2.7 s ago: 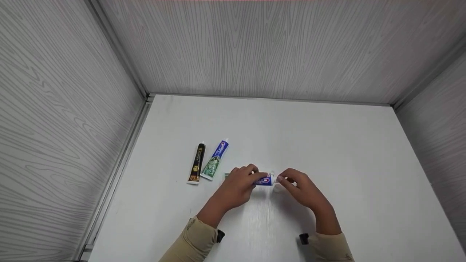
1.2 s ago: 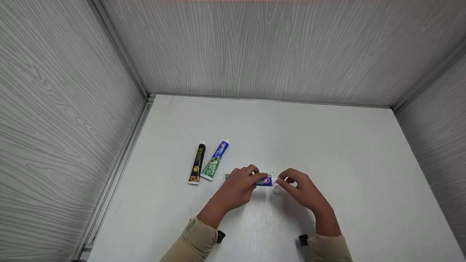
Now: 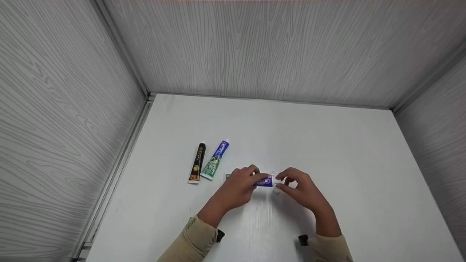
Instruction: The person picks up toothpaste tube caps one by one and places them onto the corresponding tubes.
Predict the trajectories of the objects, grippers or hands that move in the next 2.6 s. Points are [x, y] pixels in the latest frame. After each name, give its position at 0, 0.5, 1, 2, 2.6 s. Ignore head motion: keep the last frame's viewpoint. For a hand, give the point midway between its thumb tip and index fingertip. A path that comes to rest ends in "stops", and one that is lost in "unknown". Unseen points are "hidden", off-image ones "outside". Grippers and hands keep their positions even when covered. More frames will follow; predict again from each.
blue and green toothpaste tube: [253, 180] [252, 181] [249, 180] [237, 180] [238, 180]
small white cap: [277, 182] [277, 181] [275, 180] [261, 177] [260, 178]
left hand: [260, 177] [259, 178] [257, 176] [243, 173] [244, 175]

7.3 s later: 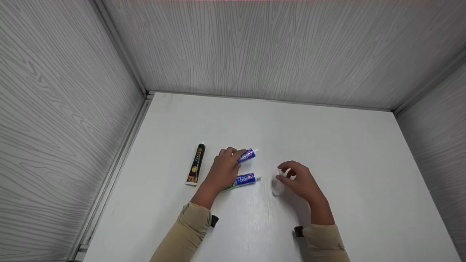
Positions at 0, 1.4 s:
blue and green toothpaste tube: [236, 160] [248, 172]
left hand: [240, 154] [252, 168]

